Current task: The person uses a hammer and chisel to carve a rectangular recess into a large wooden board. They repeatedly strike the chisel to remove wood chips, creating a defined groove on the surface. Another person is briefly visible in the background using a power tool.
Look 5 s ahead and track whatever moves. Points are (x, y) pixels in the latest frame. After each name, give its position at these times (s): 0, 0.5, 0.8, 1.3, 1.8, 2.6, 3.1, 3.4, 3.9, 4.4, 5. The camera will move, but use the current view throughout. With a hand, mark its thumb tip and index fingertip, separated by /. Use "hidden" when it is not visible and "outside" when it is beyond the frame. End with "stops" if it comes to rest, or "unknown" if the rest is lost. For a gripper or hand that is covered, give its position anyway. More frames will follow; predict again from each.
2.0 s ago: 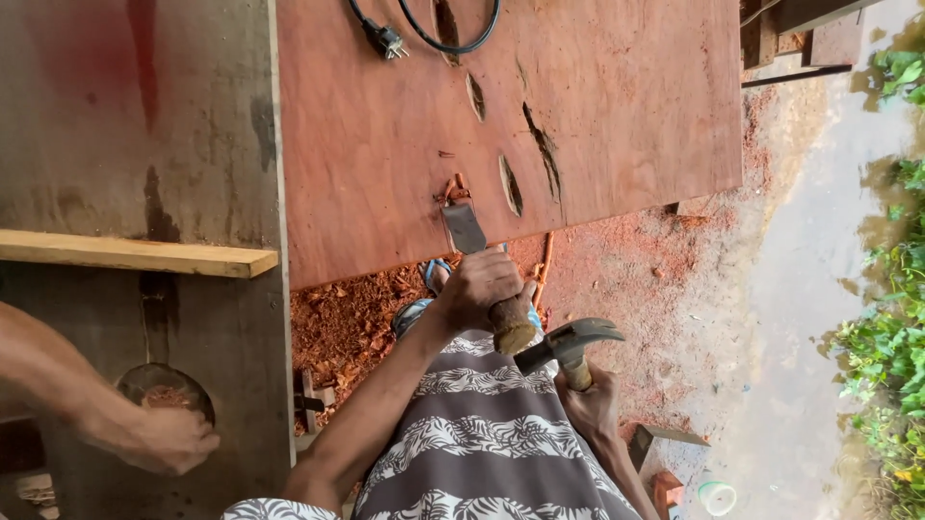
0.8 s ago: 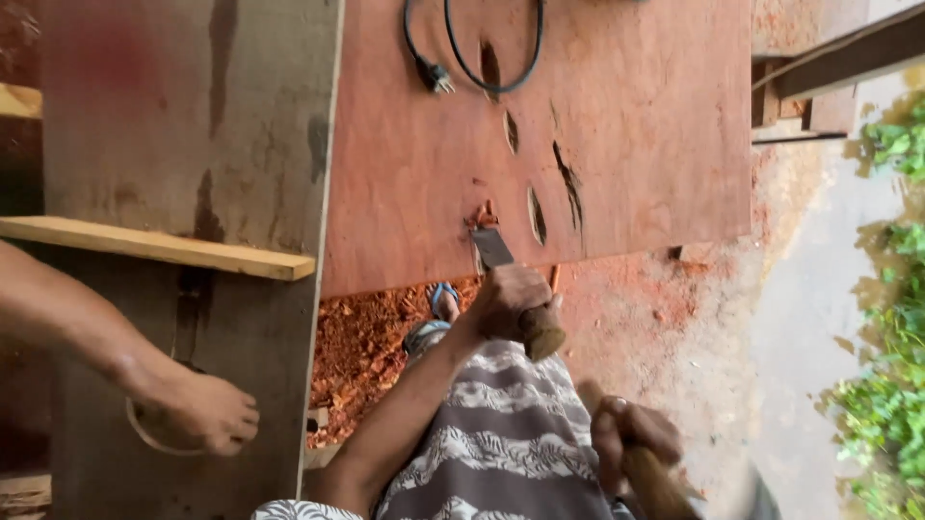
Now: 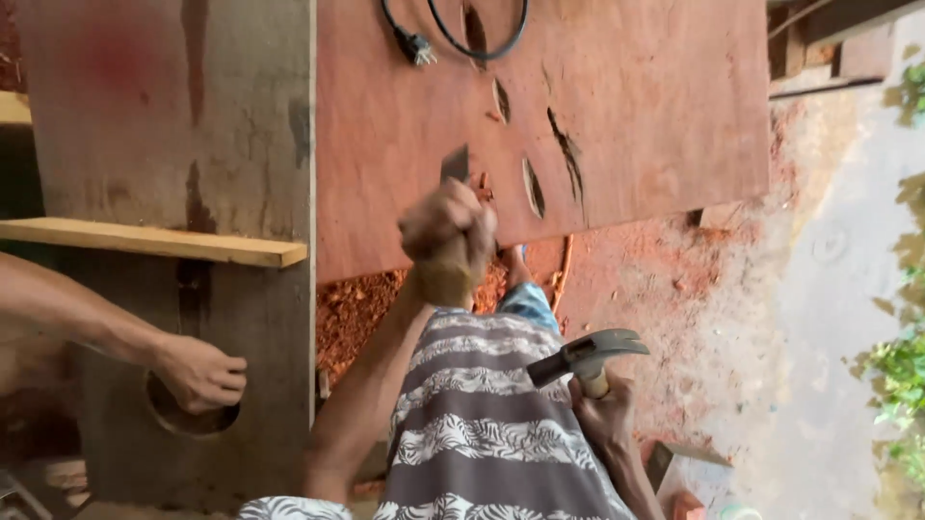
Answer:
wood-handled chisel: (449, 231) (508, 285) (507, 277) (512, 271) (515, 279) (490, 266) (503, 282) (502, 277) (503, 277) (505, 278) (502, 286)
claw hammer: (587, 364) (583, 381) (579, 383) (590, 380) (664, 459) (591, 357) (594, 367) (594, 370) (596, 379) (597, 361) (612, 402)
left hand: (485, 207)/(466, 245) (550, 295)/(537, 303) (553, 285)/(530, 297) (559, 280)/(536, 290) (558, 282)/(536, 296) (523, 258)/(505, 288) (552, 289)/(530, 303) (549, 279)/(527, 293) (548, 280)/(526, 295) (551, 282)/(532, 296) (544, 278)/(514, 299)
right hand: (578, 388)/(590, 404) (572, 389)/(583, 406) (574, 393)/(577, 400) (578, 384)/(586, 393) (611, 373)/(613, 410) (573, 376)/(585, 398) (580, 377)/(592, 396) (583, 379)/(590, 390) (580, 380)/(585, 377) (575, 363)/(588, 390) (584, 369)/(584, 400)

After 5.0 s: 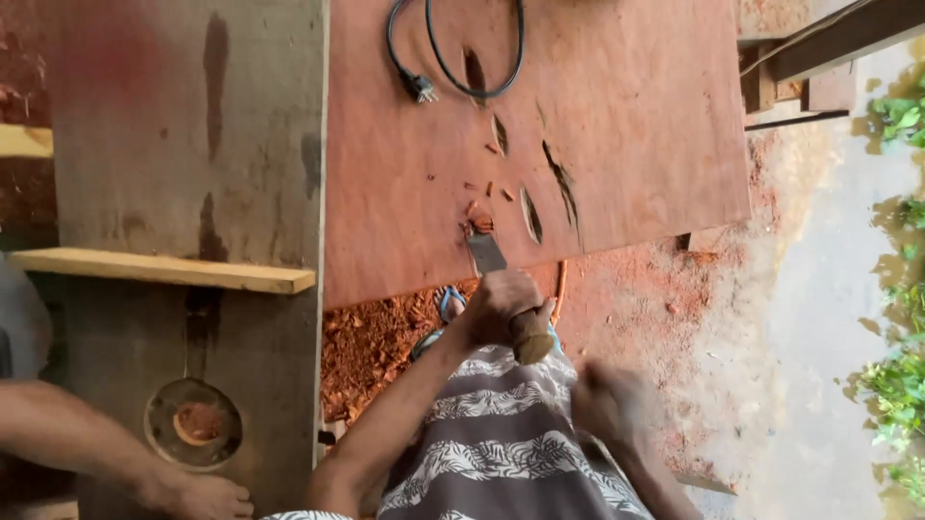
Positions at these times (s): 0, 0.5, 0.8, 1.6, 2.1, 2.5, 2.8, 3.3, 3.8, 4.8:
wood-handled chisel: (507, 296) (491, 276) (510, 297) (517, 290) (517, 283) (519, 282) (516, 285) (517, 296) stops
claw hammer: (614, 404) (582, 378) (581, 373) (583, 368) (586, 379) (665, 421) (656, 449) (590, 377) (583, 375) (608, 374)
left hand: (547, 287)/(518, 308) (508, 266)/(505, 281) (549, 302)/(534, 315) (557, 295)/(539, 306) (561, 287)/(540, 301) (555, 288)/(542, 300) (548, 289)/(540, 301) (553, 300)/(542, 312) stops
right hand: (587, 374)/(588, 404) (574, 386)/(580, 402) (575, 386)/(582, 402) (571, 381)/(581, 398) (574, 384)/(582, 395) (594, 358)/(606, 370) (604, 361)/(600, 400) (583, 391)/(590, 408) (574, 394)/(582, 400) (590, 371)/(598, 378)

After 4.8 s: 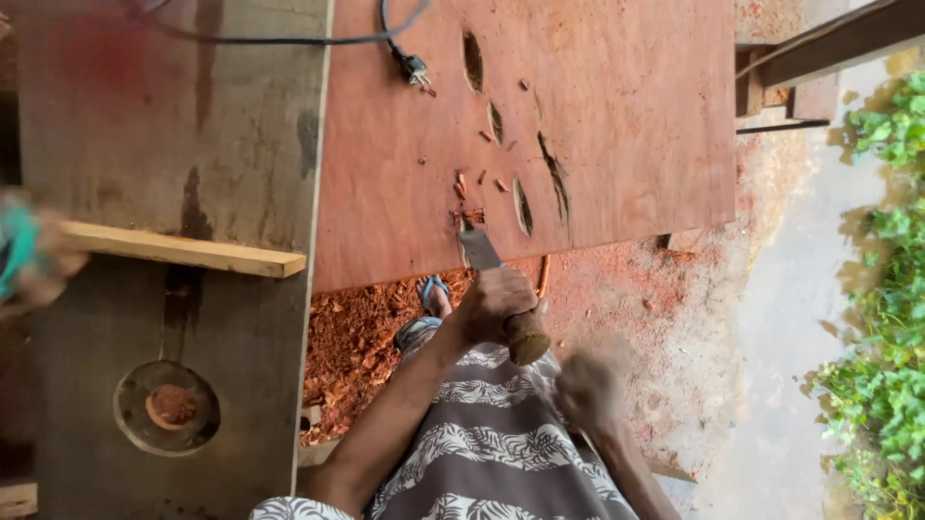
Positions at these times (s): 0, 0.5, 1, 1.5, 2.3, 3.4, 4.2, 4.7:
wood-handled chisel: (503, 295) (500, 289) (458, 225) (499, 305) (507, 292) (493, 287) (455, 210) (498, 306)
claw hammer: (590, 378) (623, 407) (574, 369) (606, 368) (605, 396) (707, 466) (548, 354) (588, 399)
left hand: (543, 303)/(530, 313) (535, 304)/(527, 312) (501, 167)/(483, 194) (538, 315)/(524, 322) (548, 298)/(528, 308) (534, 297)/(518, 308) (490, 204)/(480, 205) (538, 313)/(523, 322)
right hand: (573, 375)/(580, 382) (568, 400)/(566, 393) (568, 389)/(578, 408) (582, 387)/(590, 408) (580, 401)/(589, 409) (671, 404)/(663, 459) (562, 384)/(559, 390) (572, 404)/(583, 423)

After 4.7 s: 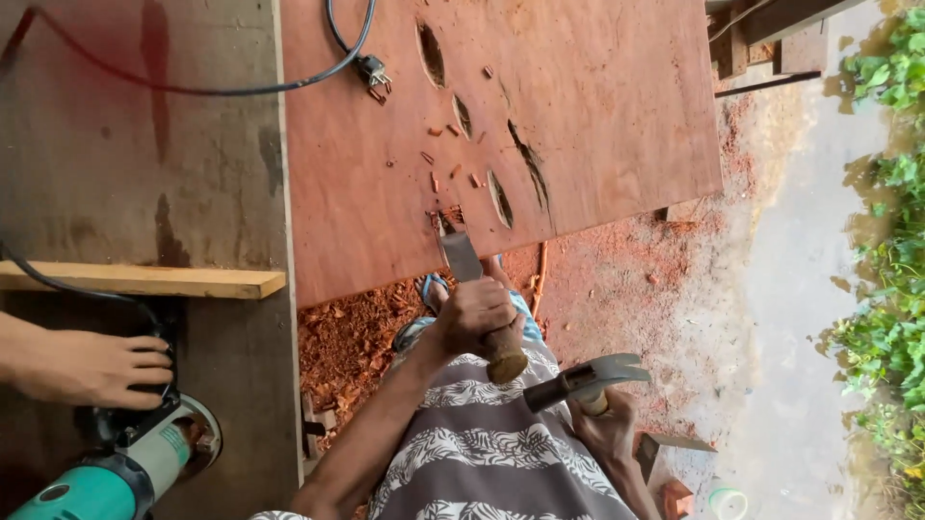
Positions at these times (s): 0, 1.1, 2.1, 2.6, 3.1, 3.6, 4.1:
wood-handled chisel: (481, 306) (488, 294) (488, 310) (480, 301) (481, 294) (409, 249) (484, 314)
claw hammer: (587, 389) (551, 351) (571, 375) (574, 373) (551, 350) (565, 362) (580, 378)
left hand: (522, 310)/(508, 321) (523, 297)/(508, 310) (527, 320)/(509, 324) (518, 308)/(507, 314) (519, 307)/(507, 311) (464, 274)/(451, 256) (525, 325)/(510, 328)
right hand: (571, 394)/(583, 412) (571, 363)/(577, 387) (560, 390)/(566, 402) (562, 390)/(570, 400) (560, 377)/(556, 371) (554, 380)/(567, 396) (567, 390)/(581, 412)

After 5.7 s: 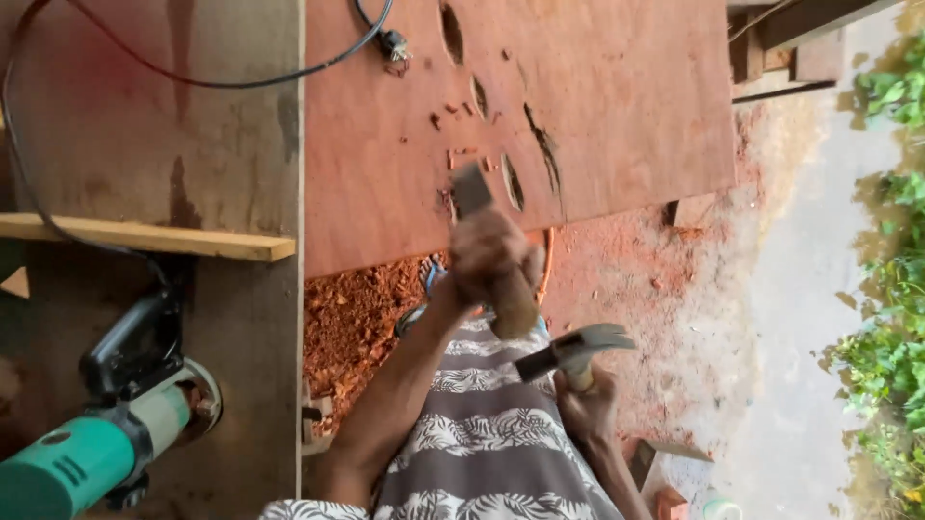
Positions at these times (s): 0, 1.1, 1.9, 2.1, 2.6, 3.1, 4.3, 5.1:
wood-handled chisel: (491, 251) (492, 286) (463, 226) (451, 221) (491, 284) (476, 263) (485, 282) (499, 263)
claw hammer: (575, 361) (625, 429) (571, 335) (575, 354) (574, 359) (614, 394) (562, 365) (544, 323)
left hand: (535, 237)/(515, 269) (529, 299)/(519, 300) (462, 213)/(471, 222) (485, 208)/(476, 231) (526, 291)/(514, 299) (512, 260)/(500, 275) (521, 293)/(508, 299) (532, 265)/(516, 279)
right hand: (561, 374)/(571, 389) (590, 369)/(623, 401) (560, 358)/(568, 377) (565, 373)/(575, 395) (563, 378)/(565, 388) (584, 375)/(595, 384) (556, 375)/(561, 386) (559, 363)/(563, 370)

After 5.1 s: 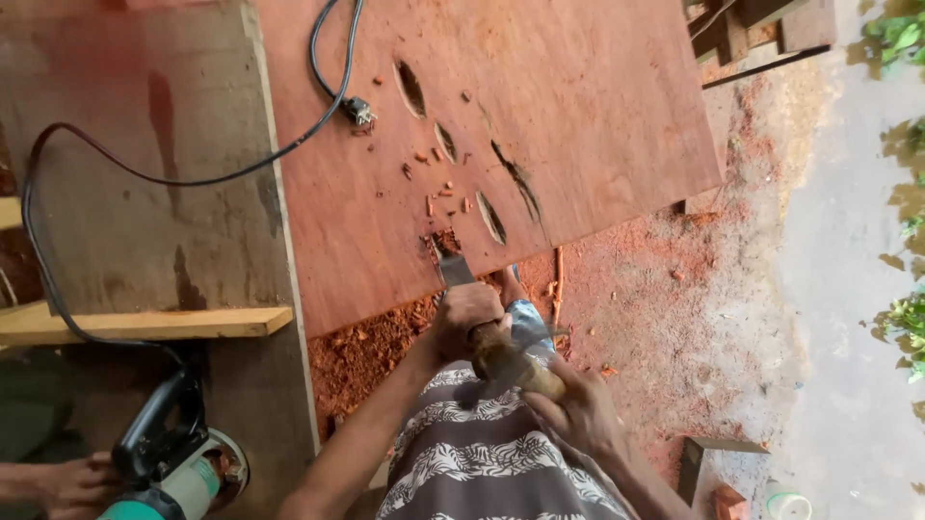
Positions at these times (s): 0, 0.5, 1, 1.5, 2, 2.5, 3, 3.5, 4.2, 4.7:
wood-handled chisel: (474, 313) (452, 284) (485, 352) (479, 334) (476, 326) (483, 321) (481, 321) (476, 319) (475, 338) (476, 333)
claw hammer: (526, 367) (520, 365) (615, 414) (580, 434) (581, 425) (662, 487) (657, 478) (623, 471) (558, 417) (554, 411)
left hand: (506, 312)/(494, 327) (466, 256)/(458, 268) (526, 345)/(502, 359) (515, 327)/(499, 342) (510, 311)/(496, 328) (517, 306)/(501, 323) (512, 310)/(498, 326) (508, 308)/(495, 325) (508, 328)/(494, 342) (513, 326)/(495, 339)
right hand: (542, 408)/(551, 411) (527, 399)/(549, 400) (595, 428)/(619, 449) (574, 454)/(571, 446) (581, 450)/(582, 427) (631, 479)/(607, 472) (624, 468)/(620, 470) (570, 445)/(560, 430) (553, 434)/(555, 428) (550, 432)/(552, 422)

